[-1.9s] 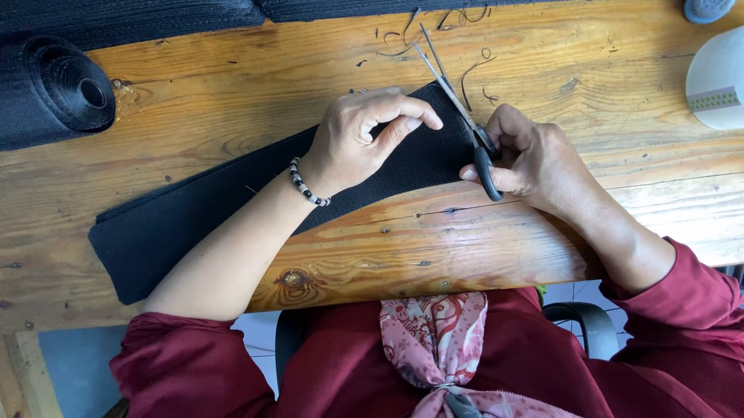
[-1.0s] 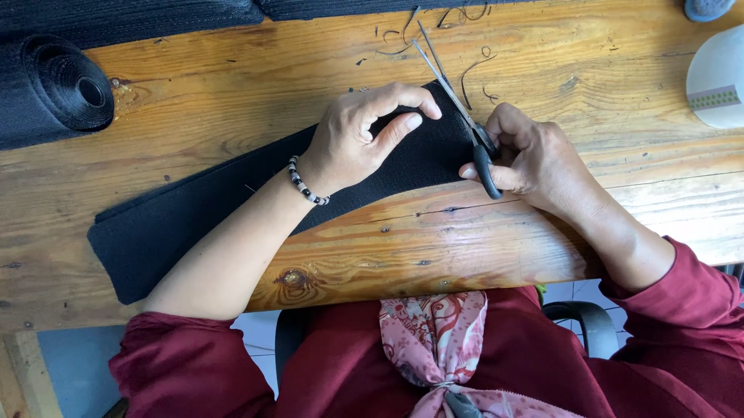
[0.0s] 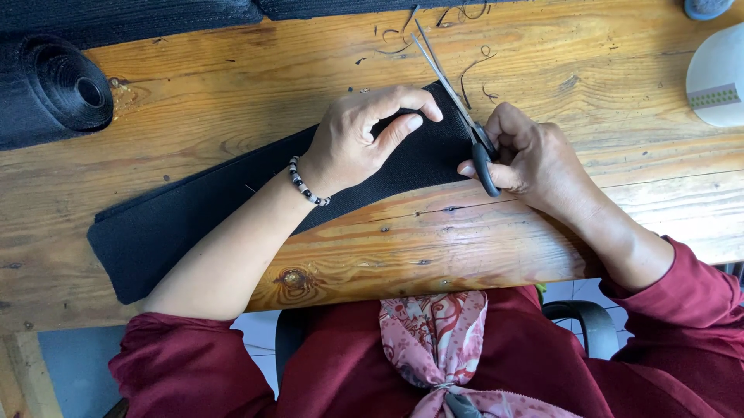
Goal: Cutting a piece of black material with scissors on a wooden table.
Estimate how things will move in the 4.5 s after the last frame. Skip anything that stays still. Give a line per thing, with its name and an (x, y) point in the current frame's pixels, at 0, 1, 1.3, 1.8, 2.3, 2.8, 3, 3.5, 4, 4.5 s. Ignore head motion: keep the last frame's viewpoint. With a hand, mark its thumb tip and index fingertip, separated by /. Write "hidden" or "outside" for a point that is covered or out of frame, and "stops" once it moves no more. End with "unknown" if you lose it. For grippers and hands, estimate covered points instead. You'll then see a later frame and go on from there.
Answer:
black-handled scissors: (470, 120) (471, 119) (470, 116) (481, 120) (476, 125) (510, 98) (493, 113) (478, 127) (487, 117) (479, 125)
right hand: (462, 173)/(492, 155) (462, 171)/(489, 152) (464, 159)/(490, 148) (478, 176)/(505, 144) (475, 179)/(494, 148) (507, 156)/(517, 127) (494, 169)/(503, 139) (482, 184)/(497, 150) (489, 173)/(501, 140) (483, 178)/(498, 142)

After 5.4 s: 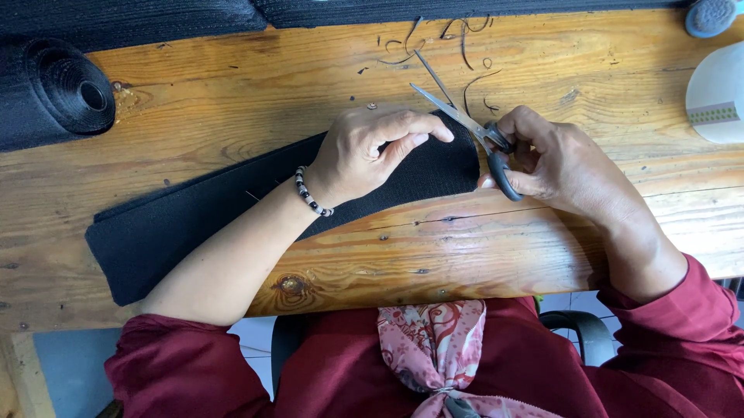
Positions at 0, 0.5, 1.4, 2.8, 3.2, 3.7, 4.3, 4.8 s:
black-handled scissors: (479, 131) (480, 130) (486, 132) (491, 135) (491, 135) (491, 134) (491, 134) (513, 128)
right hand: (480, 182)/(499, 147) (485, 176)/(499, 141) (493, 182)/(519, 154) (502, 188)/(521, 148) (503, 186)/(523, 152) (505, 183)/(524, 156) (501, 186)/(524, 157) (518, 169)/(536, 150)

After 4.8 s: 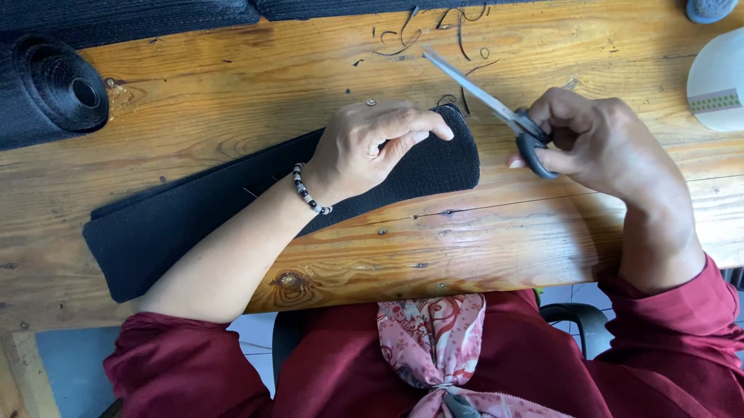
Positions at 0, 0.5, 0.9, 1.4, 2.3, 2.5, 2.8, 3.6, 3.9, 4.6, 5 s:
black-handled scissors: (511, 120) (498, 131) (494, 131) (493, 130) (494, 128) (494, 127) (496, 128) (494, 130) (499, 128) (503, 129) (496, 130)
right hand: (516, 161)/(534, 141) (515, 181)/(531, 146) (516, 176)/(526, 149) (516, 175)/(523, 149) (515, 174)/(527, 143) (514, 171)/(527, 144) (513, 173)/(532, 145) (512, 173)/(534, 147) (518, 163)/(529, 152) (525, 170)/(534, 139) (515, 180)/(526, 140)

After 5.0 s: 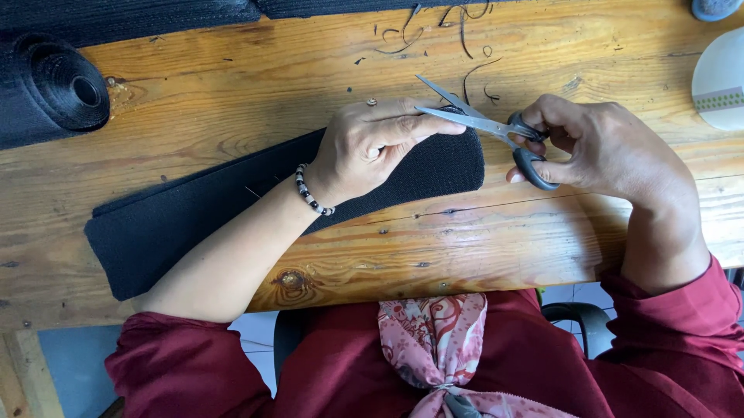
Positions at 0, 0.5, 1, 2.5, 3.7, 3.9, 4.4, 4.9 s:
right hand: (517, 180)/(529, 139) (516, 177)/(530, 141) (522, 175)/(529, 148) (526, 174)/(530, 150) (519, 172)/(529, 145) (505, 177)/(526, 149) (507, 173)/(525, 144) (516, 158)/(526, 148)

